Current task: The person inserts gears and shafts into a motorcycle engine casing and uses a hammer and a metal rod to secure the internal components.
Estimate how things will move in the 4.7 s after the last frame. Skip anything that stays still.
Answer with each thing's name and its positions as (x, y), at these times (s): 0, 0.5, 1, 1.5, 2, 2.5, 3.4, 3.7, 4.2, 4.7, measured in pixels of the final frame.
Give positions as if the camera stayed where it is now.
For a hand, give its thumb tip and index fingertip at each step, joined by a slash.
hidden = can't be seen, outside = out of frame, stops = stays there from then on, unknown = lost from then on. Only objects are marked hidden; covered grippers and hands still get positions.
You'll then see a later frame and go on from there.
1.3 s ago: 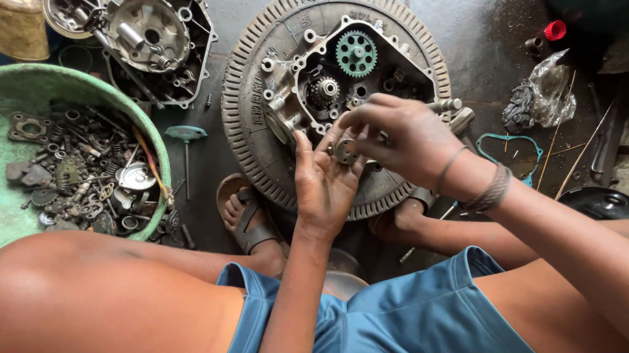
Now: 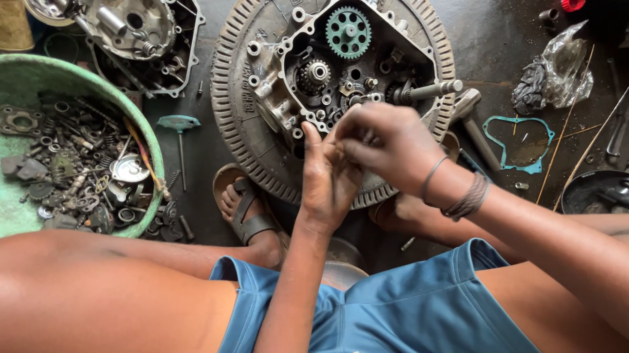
small round metal disc with holes: (335, 154) (293, 149) (296, 145) (298, 141) (299, 143) (302, 136) (301, 136) (300, 134) (301, 143) (301, 130)
left hand: (301, 125)/(361, 107) (255, 125)/(279, 124) (258, 122)/(280, 120) (261, 120)/(283, 118) (262, 122)/(285, 118) (266, 116)/(289, 110) (259, 112)/(292, 110) (258, 111)/(291, 110) (258, 119)/(288, 116) (261, 111)/(288, 109)
right hand: (342, 145)/(342, 133) (352, 132)/(348, 126) (355, 143)/(352, 136) (353, 141)/(351, 134) (350, 139)/(355, 127) (361, 140)/(357, 129) (351, 141)/(350, 124) (346, 139)/(343, 120) (379, 153)/(352, 130) (390, 147)/(379, 132)

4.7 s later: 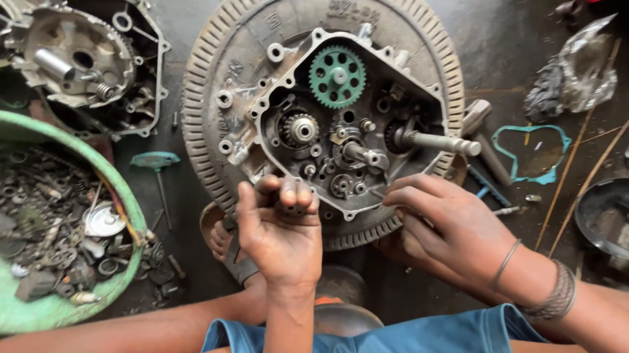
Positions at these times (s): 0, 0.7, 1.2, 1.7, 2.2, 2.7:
small round metal disc with holes: (293, 208) (336, 259) hidden hidden hidden hidden
small steel pin: (378, 194) (373, 235) hidden hidden hidden hidden
left hand: (241, 188)/(274, 185) (328, 234)/(345, 204) (355, 339)/(355, 352) (313, 243)/(305, 282) (346, 265)/(333, 298) (343, 260)/(325, 293)
right hand: (402, 221)/(388, 202) (412, 262)/(386, 235) (429, 246)/(422, 233) (391, 242)/(338, 197) (374, 224)/(333, 193) (396, 201)/(393, 185)

